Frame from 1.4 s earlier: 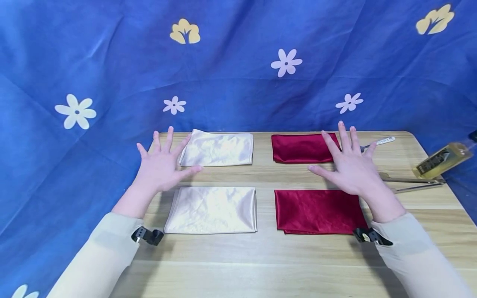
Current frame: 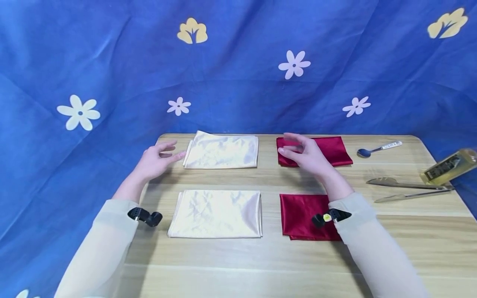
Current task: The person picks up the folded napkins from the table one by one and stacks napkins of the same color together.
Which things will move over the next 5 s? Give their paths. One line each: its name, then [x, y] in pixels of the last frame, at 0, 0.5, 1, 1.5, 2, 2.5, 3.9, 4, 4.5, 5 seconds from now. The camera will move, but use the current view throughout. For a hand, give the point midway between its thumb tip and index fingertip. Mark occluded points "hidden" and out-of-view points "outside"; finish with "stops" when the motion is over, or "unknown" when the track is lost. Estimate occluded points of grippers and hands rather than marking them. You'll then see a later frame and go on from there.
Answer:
left hand: [166, 146] [167, 149] [174, 150] [177, 154] [178, 157] [177, 157] [176, 151] [175, 152] [173, 155] [172, 162]
right hand: [269, 142] [260, 149] [248, 154] [244, 153] [242, 157] [242, 155] [239, 152] [240, 151] [240, 153] [246, 159]

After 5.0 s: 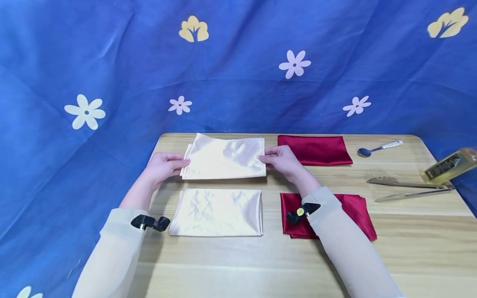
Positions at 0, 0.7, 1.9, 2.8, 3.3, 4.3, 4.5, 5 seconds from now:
folded white satin napkin: [227, 158] [227, 167] [227, 179] [224, 192] [222, 198] [220, 206] stops
left hand: [175, 160] [174, 171] [172, 183] [168, 198] [166, 203] [166, 209] stops
right hand: [246, 157] [250, 167] [251, 179] [248, 193] [247, 200] [245, 205] stops

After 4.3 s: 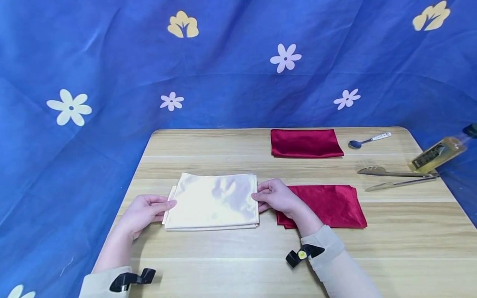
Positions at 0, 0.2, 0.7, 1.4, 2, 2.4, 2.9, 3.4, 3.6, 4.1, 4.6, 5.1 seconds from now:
left hand: [161, 203] [159, 207] [161, 207] [162, 209] [155, 201] [154, 189] [175, 178] [193, 167] [202, 162] [225, 150] [241, 145] [253, 143]
right hand: [238, 198] [237, 199] [238, 202] [239, 203] [246, 196] [258, 187] [277, 177] [303, 167] [313, 162] [334, 149] [339, 143] [331, 143]

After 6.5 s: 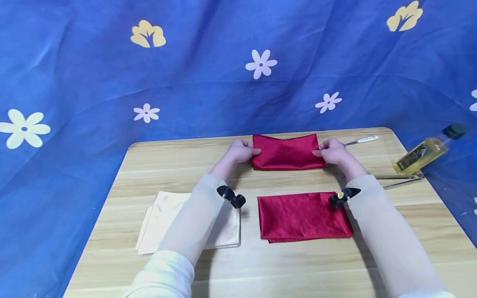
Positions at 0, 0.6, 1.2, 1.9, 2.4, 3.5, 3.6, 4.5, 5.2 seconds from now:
folded red satin napkin: [288, 153] [288, 156] [287, 154] [285, 152] [285, 153] [287, 157] [287, 158] [294, 178] [301, 193]
left hand: [244, 151] [246, 155] [247, 151] [240, 149] [239, 152] [236, 158] [235, 159] [237, 181] [244, 196]
right hand: [305, 152] [305, 152] [305, 150] [305, 151] [308, 151] [314, 156] [315, 157] [323, 176] [331, 191]

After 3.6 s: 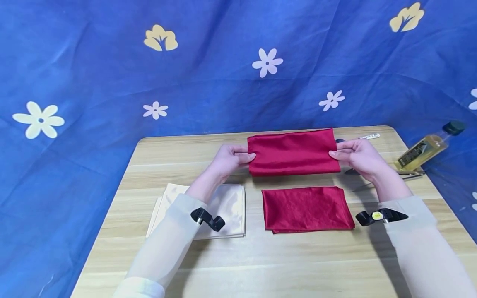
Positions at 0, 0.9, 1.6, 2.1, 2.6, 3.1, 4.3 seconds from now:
folded red satin napkin: [292, 153] [298, 172] [305, 187] [307, 194] [309, 205] stops
left hand: [242, 155] [244, 175] [250, 189] [254, 195] [255, 206] [256, 207] [244, 189]
right hand: [319, 152] [326, 170] [334, 185] [337, 194] [337, 201] [336, 203] [346, 196]

